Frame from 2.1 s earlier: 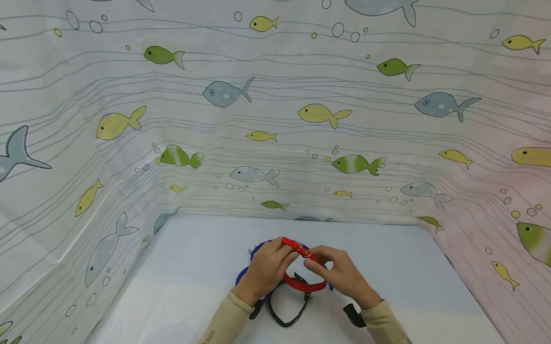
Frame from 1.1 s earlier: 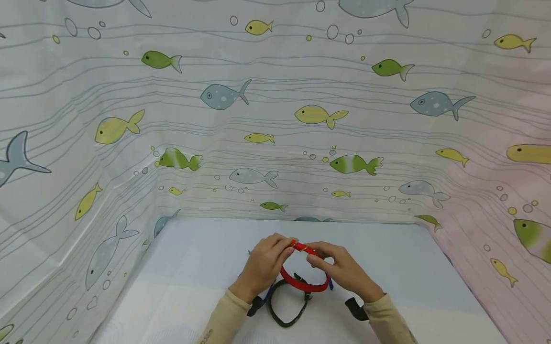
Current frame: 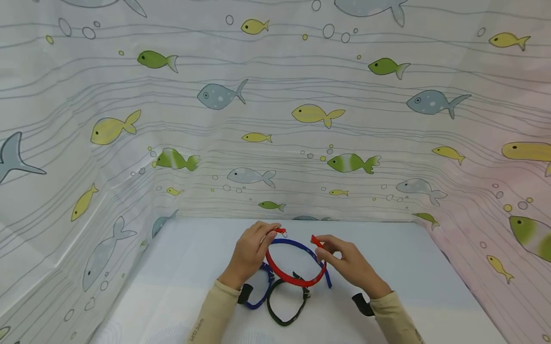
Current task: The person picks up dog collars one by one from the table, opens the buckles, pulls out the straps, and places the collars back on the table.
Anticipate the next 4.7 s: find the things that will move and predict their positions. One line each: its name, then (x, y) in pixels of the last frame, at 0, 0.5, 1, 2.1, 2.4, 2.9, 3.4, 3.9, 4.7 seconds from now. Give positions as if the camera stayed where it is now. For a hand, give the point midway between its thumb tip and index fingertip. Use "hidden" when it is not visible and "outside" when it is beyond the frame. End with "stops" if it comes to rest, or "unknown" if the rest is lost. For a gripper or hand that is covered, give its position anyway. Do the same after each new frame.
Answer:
red dog collar: (297, 282) (294, 245) (296, 251) stops
dark green dog collar: (288, 301) (288, 301) (288, 301) (288, 301) (288, 301) (288, 301) (288, 301) (289, 297) (292, 270)
left hand: (273, 232) (251, 221) (245, 229) (248, 235) (257, 240) (286, 269) (292, 283) (291, 274) (288, 252)
right hand: (310, 248) (332, 234) (340, 243) (344, 234) (342, 234) (333, 239) (326, 243) (316, 249) (299, 258)

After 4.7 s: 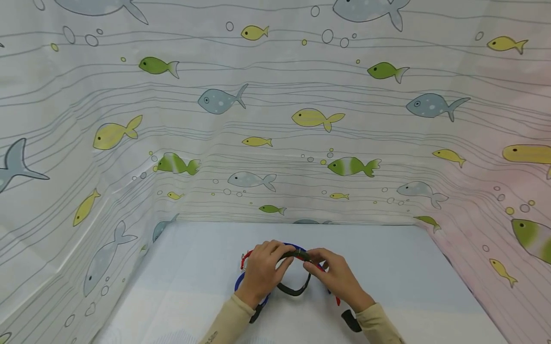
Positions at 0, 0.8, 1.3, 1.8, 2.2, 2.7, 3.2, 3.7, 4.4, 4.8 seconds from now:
dark green dog collar: (293, 274) (295, 273) (296, 272) (294, 272) (294, 272) (293, 271) (297, 273) (295, 287) stops
left hand: (288, 256) (297, 268) (296, 266) (296, 268) (296, 267) (293, 265) (294, 267) (298, 273) stops

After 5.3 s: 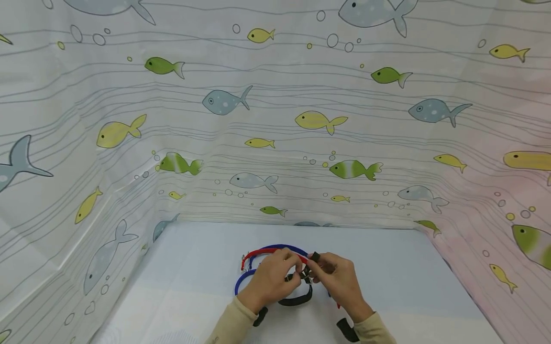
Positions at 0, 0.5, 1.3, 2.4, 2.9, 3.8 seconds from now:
dark green dog collar: (298, 289) (305, 288) (300, 281) (306, 280) (302, 283) (303, 285)

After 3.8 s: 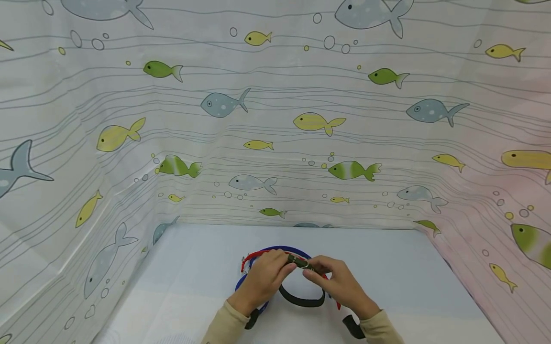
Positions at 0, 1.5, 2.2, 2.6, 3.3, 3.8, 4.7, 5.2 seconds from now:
dark green dog collar: (302, 286) (299, 268) (299, 269) (298, 269) (298, 269) (300, 266) (299, 263) (298, 262)
blue dog collar: (241, 282) (241, 282) (241, 282) (241, 282) (241, 282) (241, 282) (257, 308) (258, 320)
left hand: (289, 269) (264, 240) (249, 238) (246, 240) (238, 242) (233, 268) (240, 286) (249, 287)
right hand: (299, 272) (334, 252) (337, 258) (341, 254) (344, 248) (347, 248) (344, 248) (327, 251)

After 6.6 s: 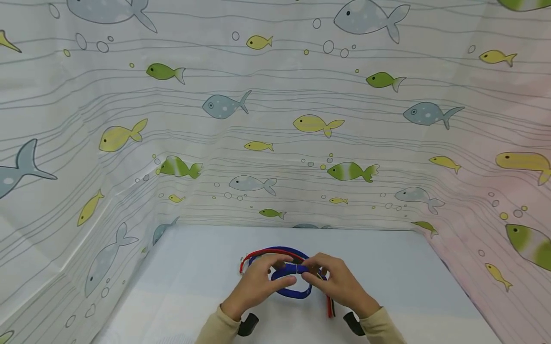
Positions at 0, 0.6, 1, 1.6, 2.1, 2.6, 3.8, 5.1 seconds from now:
right hand: (297, 274) (295, 274) (297, 269) (296, 272) (299, 263) (299, 261) (298, 265) (297, 272)

